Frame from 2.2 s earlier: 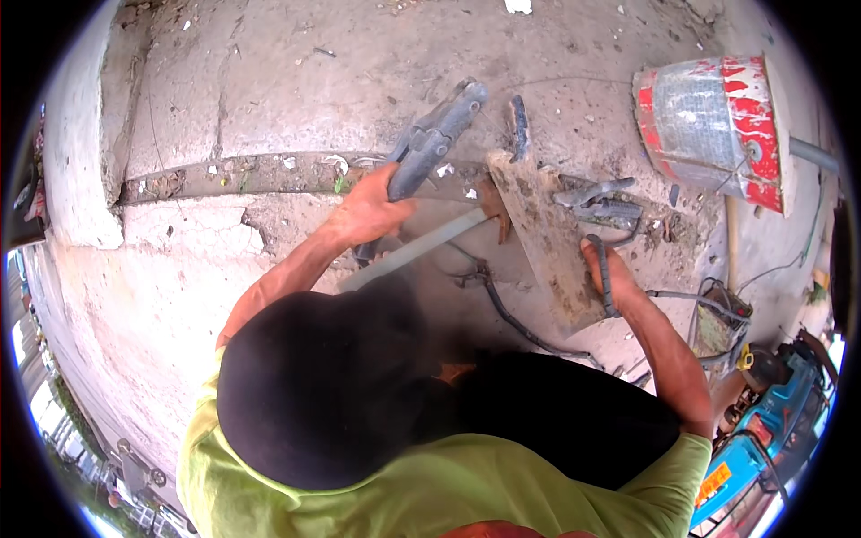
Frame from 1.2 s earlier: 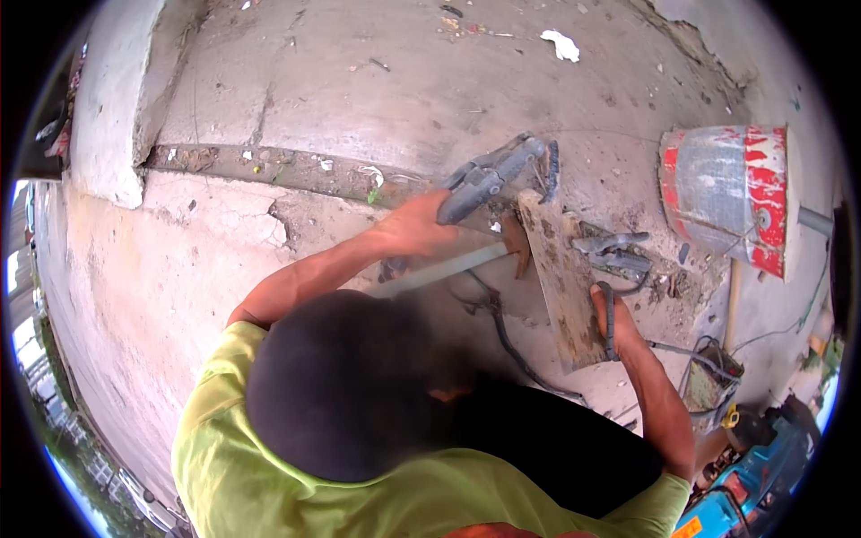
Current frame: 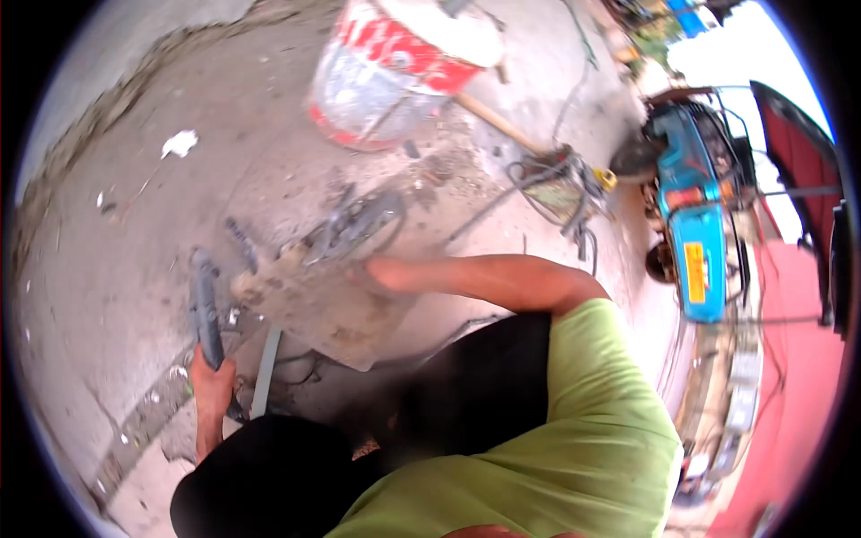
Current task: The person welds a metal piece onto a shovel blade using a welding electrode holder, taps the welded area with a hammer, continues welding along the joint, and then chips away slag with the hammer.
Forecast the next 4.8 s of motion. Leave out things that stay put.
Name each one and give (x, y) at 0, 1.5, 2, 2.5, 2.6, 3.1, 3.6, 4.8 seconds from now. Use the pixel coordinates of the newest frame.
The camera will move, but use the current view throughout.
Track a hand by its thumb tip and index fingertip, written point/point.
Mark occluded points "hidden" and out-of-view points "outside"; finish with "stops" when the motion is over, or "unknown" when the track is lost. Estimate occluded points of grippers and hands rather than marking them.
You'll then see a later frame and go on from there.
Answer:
gray welding electrode holder: (206, 312) (218, 311) (221, 311) (216, 313) (219, 314) (214, 320) (154, 324) (214, 300)
rusty shovel blade: (323, 304) (334, 289) (334, 288) (334, 292) (334, 292) (325, 308) (338, 290) (333, 301)
left hand: (226, 360)/(219, 349) (240, 350)/(224, 337) (241, 350)/(227, 338) (238, 353)/(225, 340) (239, 353)/(226, 341) (236, 359)/(227, 344) (185, 355)/(176, 353) (226, 345)/(209, 334)
right hand: (349, 277)/(363, 286) (356, 266)/(368, 276) (360, 269)/(370, 276) (357, 267)/(365, 277) (356, 269)/(367, 276) (357, 272)/(365, 280) (359, 261)/(369, 265) (355, 270)/(359, 273)

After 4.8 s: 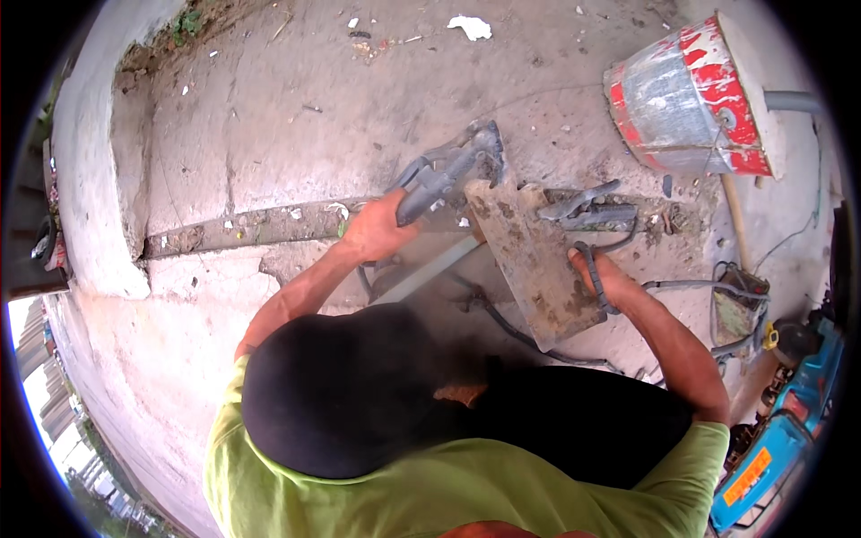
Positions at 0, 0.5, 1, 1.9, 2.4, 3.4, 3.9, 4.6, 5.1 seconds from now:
gray welding electrode holder: (433, 182) (440, 180) (372, 162) (365, 171) stops
rusty shovel blade: (533, 260) (521, 265) (506, 263) (502, 249) (501, 239) (474, 238) (484, 216) (493, 226) (522, 236)
metal ground clamp with cable: (588, 211) (585, 214) (578, 215) (572, 218) (582, 215) (558, 246) (557, 266) (572, 242) (604, 225)
left hand: (412, 225)/(400, 205) (419, 219)/(406, 199) (378, 207)/(368, 202) (475, 285)/(477, 283) (466, 251)/(469, 248) (434, 257)/(440, 254) (438, 252)/(447, 244) (469, 261)/(478, 251) (511, 281)/(519, 264)
right hand: (570, 249)/(565, 253) (557, 258)/(559, 269) (600, 234)/(605, 226) (588, 228)/(600, 220) (592, 215)/(597, 225) (572, 279)/(575, 267) (583, 298)/(583, 276) (606, 259)/(607, 222) (593, 285)/(575, 304)

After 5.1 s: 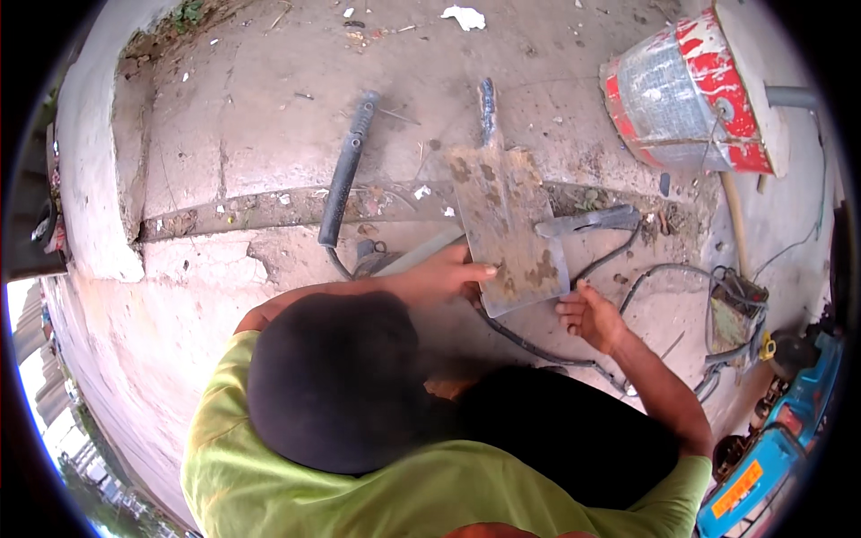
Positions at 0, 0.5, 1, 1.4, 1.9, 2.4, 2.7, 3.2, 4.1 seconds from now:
gray welding electrode holder: (348, 156) (348, 156) (351, 152) (426, 133) (437, 110) (410, 121) (408, 129) (411, 102) (427, 104)
rusty shovel blade: (507, 226) (514, 219) (516, 217) (520, 216) (519, 213) (520, 210) (523, 214) (511, 216) (514, 216)
left hand: (492, 271)/(503, 255) (479, 250)/(480, 244) (352, 204)/(349, 208) (403, 202)/(390, 184) (418, 171)/(397, 160) (416, 157)/(415, 165) (414, 160)/(413, 169) (413, 155)/(404, 159) (425, 161)/(414, 159)
right hand: (581, 280)/(563, 299) (561, 277)/(545, 303) (561, 277)/(553, 302) stops

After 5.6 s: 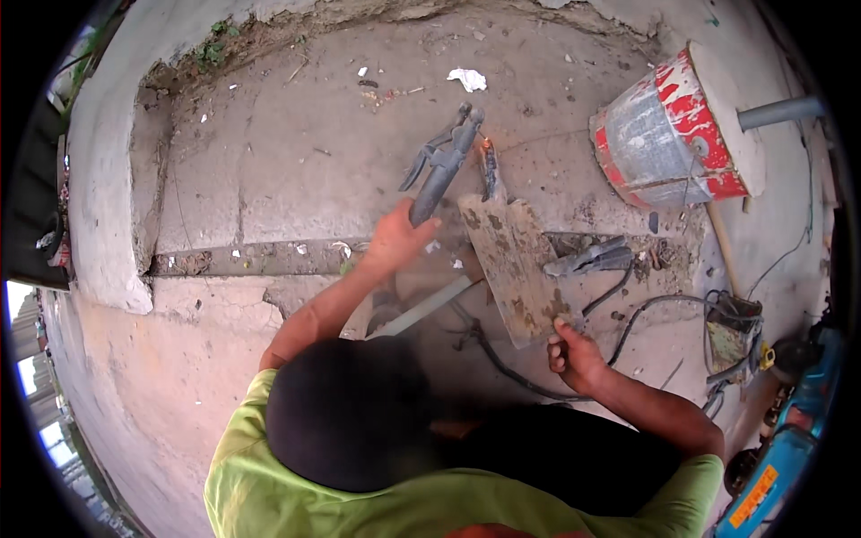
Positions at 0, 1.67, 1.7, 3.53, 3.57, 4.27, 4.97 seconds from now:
gray welding electrode holder: (444, 168) (438, 171) (437, 171) (437, 175) (437, 176) (445, 175) (457, 191)

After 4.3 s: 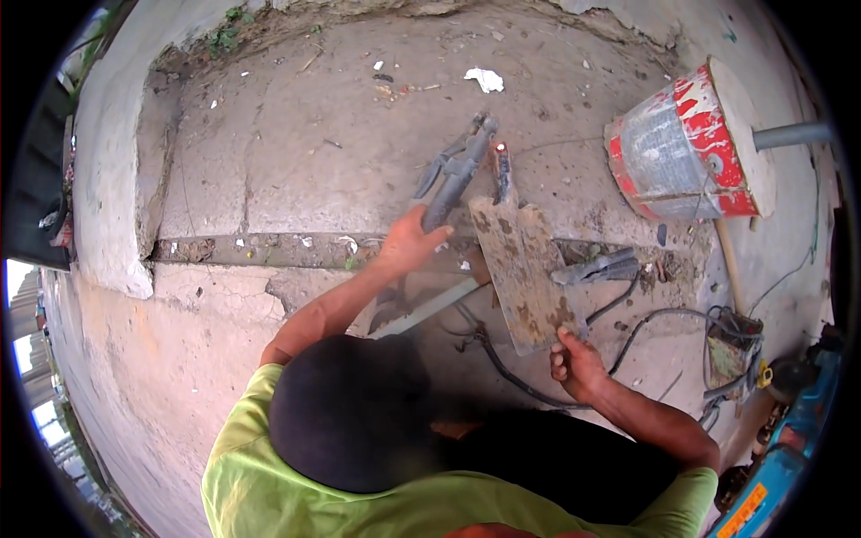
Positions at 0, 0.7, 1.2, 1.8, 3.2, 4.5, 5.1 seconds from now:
gray welding electrode holder: (457, 175) (469, 191) (441, 178) (461, 182) (450, 172) (447, 172) (454, 177)

